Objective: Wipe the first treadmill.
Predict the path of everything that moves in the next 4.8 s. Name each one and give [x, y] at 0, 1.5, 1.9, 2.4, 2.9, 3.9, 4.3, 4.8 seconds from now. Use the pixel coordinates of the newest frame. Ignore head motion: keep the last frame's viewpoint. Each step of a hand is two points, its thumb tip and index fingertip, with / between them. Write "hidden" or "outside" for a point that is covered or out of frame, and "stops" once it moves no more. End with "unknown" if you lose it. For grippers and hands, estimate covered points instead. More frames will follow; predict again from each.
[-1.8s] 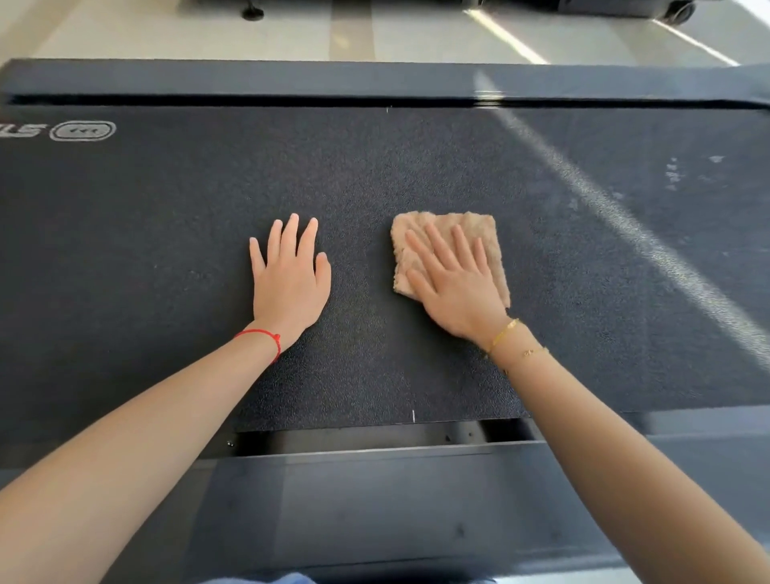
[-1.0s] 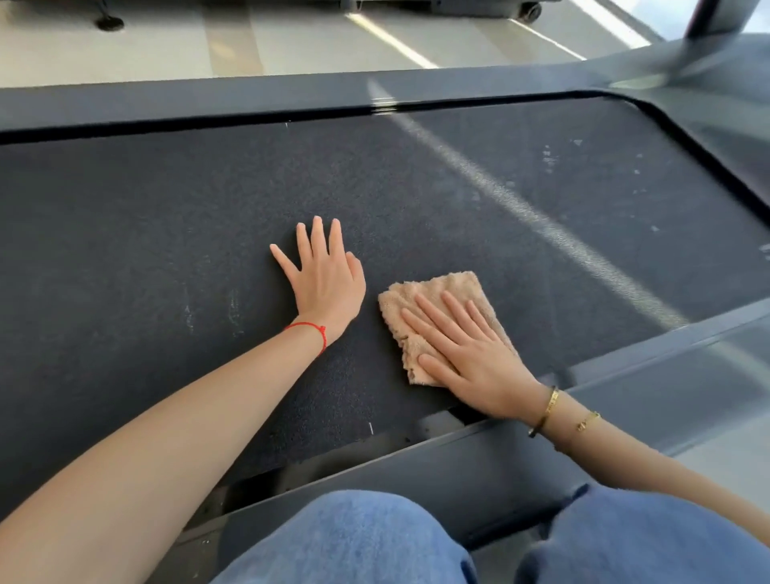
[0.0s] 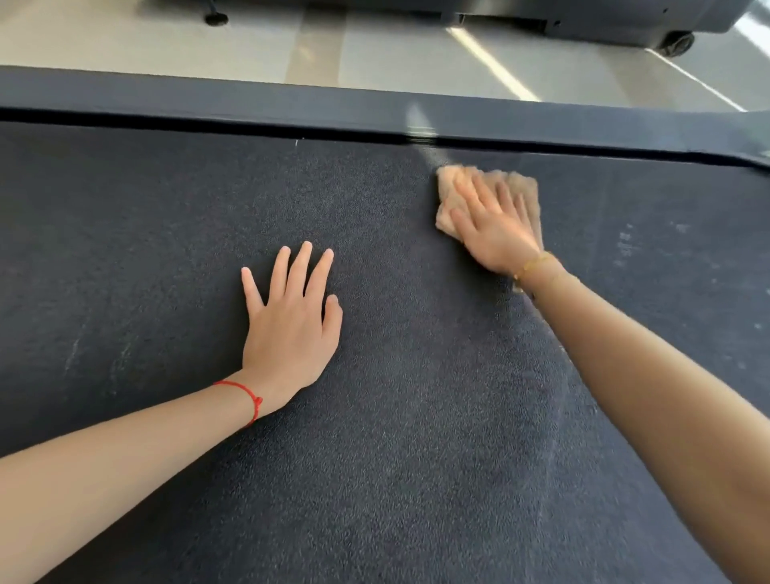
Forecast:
folded beige cleaning cloth: [490, 208] [432, 288] [457, 272] [454, 279] [427, 440] [484, 478] [532, 368] [517, 403]
right hand: [458, 207]/[460, 178] [400, 312]/[387, 266] [423, 286]/[418, 243] [422, 286]/[418, 245] [400, 480]/[377, 418] [440, 513]/[427, 440] [484, 376]/[486, 323] [471, 415]/[472, 355]

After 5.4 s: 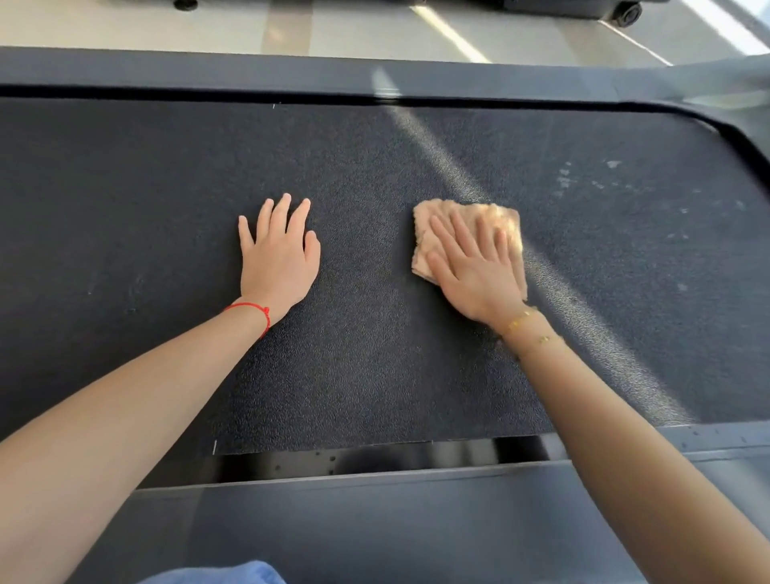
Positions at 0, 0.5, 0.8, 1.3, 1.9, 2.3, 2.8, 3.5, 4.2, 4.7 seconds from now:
folded beige cleaning cloth: [468, 246] [461, 198] [385, 203] [357, 132] [394, 184] [451, 188] [460, 222] [491, 313] [561, 252] [566, 180]
left hand: [308, 232]/[301, 200] [309, 232]/[301, 200] [308, 234]/[300, 202] [308, 231]/[300, 200] [308, 231]/[300, 201] [307, 232]/[300, 200] [308, 231]/[301, 199] [343, 245]/[339, 210] [429, 228]/[419, 194] [431, 229]/[419, 197]
right hand: [434, 251]/[438, 214] [432, 200]/[431, 171] [359, 219]/[347, 186] [327, 139]/[326, 114] [367, 196]/[359, 164] [419, 195]/[419, 164] [429, 226]/[430, 192] [457, 326]/[459, 280] [531, 263]/[527, 223] [537, 188]/[534, 159]

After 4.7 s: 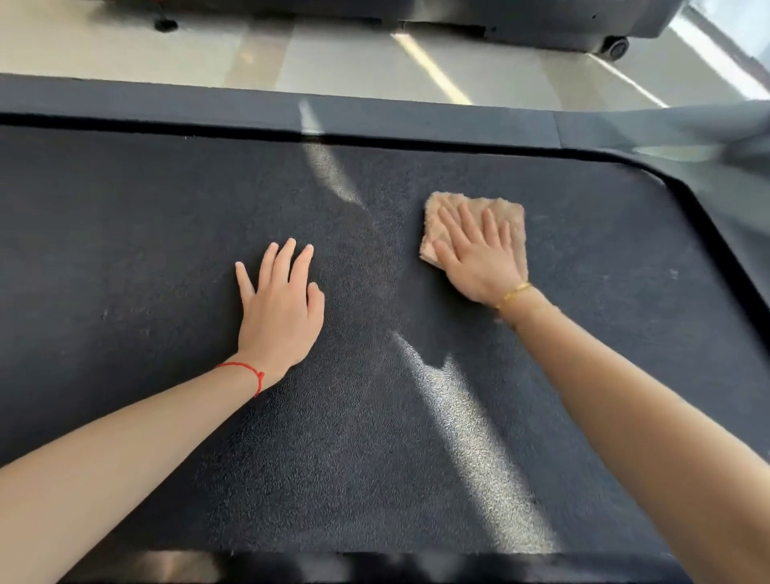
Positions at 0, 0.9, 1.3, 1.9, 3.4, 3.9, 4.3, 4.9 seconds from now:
folded beige cleaning cloth: [475, 234] [365, 227] [417, 170] [468, 201] [427, 398] [404, 435] [451, 380] [447, 366]
right hand: [442, 242]/[444, 209] [337, 242]/[330, 209] [385, 174]/[390, 147] [434, 205]/[438, 177] [402, 429]/[385, 374] [373, 477]/[355, 414] [411, 402]/[405, 348] [406, 389]/[402, 335]

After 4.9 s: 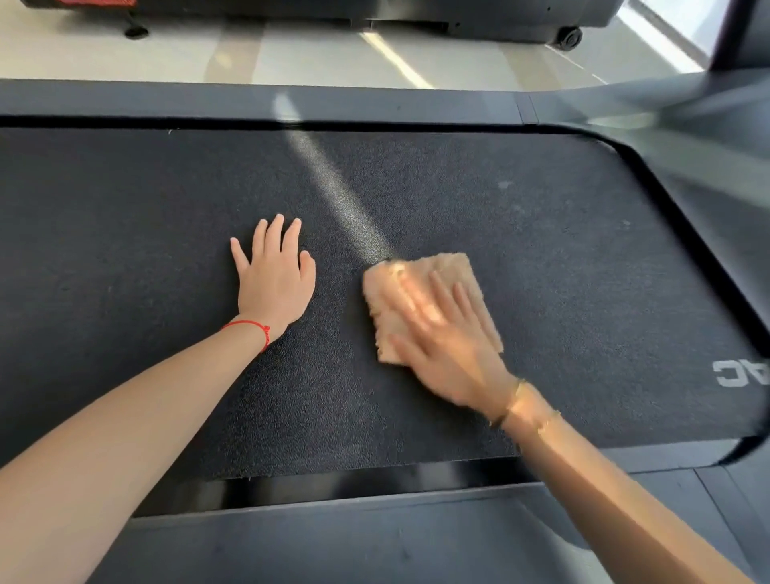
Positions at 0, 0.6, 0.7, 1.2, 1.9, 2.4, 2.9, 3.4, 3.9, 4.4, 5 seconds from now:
folded beige cleaning cloth: [431, 309] [427, 215] [372, 218] [398, 153] [473, 227] [549, 213] [545, 168] [516, 197] [564, 244] [629, 283] [563, 372]
left hand: [300, 254]/[293, 221] [300, 253]/[293, 220] [301, 253]/[291, 220] [302, 250]/[293, 217] [306, 251]/[298, 216] [436, 240]/[429, 204] [440, 238]/[429, 206] [439, 241]/[428, 209] [437, 243]/[429, 208] [432, 266]/[427, 230] [430, 272]/[425, 237]
right hand: [395, 333]/[389, 286] [394, 221]/[398, 191] [343, 228]/[346, 195] [366, 157]/[371, 135] [442, 235]/[441, 202] [518, 213]/[524, 187] [518, 170]/[522, 148] [489, 211]/[481, 181] [533, 253]/[532, 218] [589, 285]/[597, 249] [520, 391]/[520, 338]

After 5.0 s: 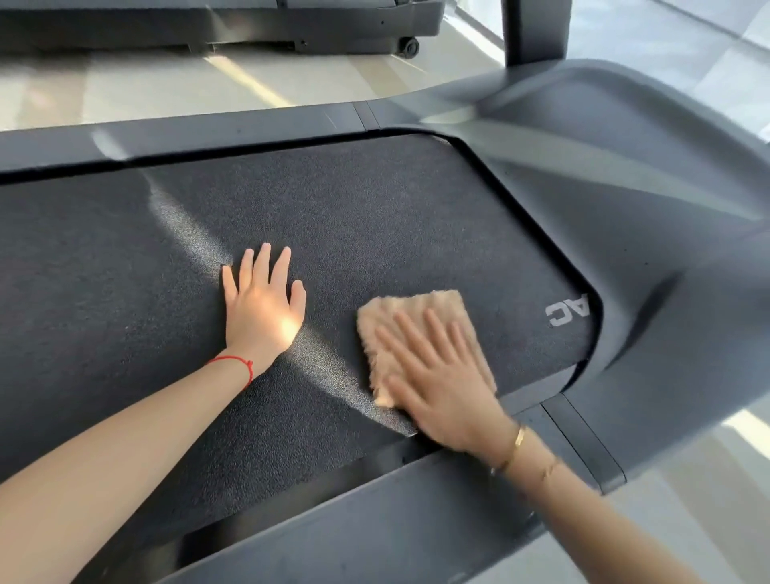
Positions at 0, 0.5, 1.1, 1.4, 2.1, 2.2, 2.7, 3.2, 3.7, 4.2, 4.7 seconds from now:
folded beige cleaning cloth: [422, 348] [512, 330] [507, 273] [441, 288] [406, 158] [383, 160] [449, 202] [501, 271] [410, 326] [268, 360] [218, 266]
left hand: [293, 284]/[281, 251] [293, 293]/[281, 257] [294, 294]/[284, 260] [301, 280]/[289, 247] [305, 275]/[293, 241] [305, 274]/[293, 241] [303, 274]/[293, 243] [302, 273]/[291, 243] [281, 295]/[272, 257] [160, 365]/[143, 321] [57, 382]/[43, 334]
right hand: [390, 377]/[381, 327] [479, 339]/[484, 298] [472, 275]/[479, 247] [417, 303]/[410, 268] [377, 161]/[383, 144] [356, 166]/[357, 146] [420, 210]/[421, 186] [472, 283]/[472, 248] [389, 350]/[374, 306] [244, 405]/[215, 365] [180, 287]/[169, 254]

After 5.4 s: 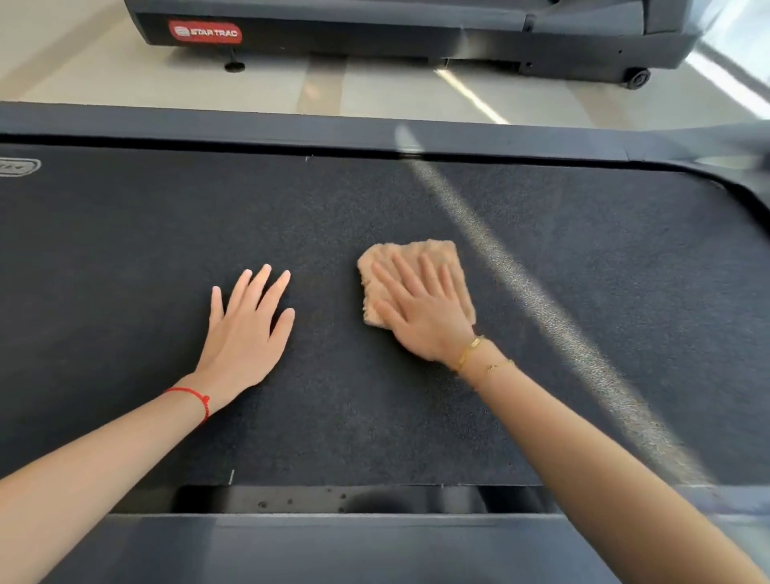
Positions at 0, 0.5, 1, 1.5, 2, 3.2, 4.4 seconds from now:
folded beige cleaning cloth: [415, 284] [440, 352] [350, 344] [306, 303] [321, 191] [249, 281] [124, 227]
left hand: [286, 310]/[280, 270] [280, 313]/[277, 273] [212, 318]/[208, 280] [209, 320]/[202, 281] [208, 318]/[205, 281] [98, 318]/[93, 280] [8, 311]/[18, 271]
right hand: [382, 301]/[379, 263] [407, 368]/[406, 319] [325, 369]/[314, 323] [281, 329]/[266, 291] [289, 198]/[294, 176] [225, 303]/[209, 269] [92, 243]/[92, 212]

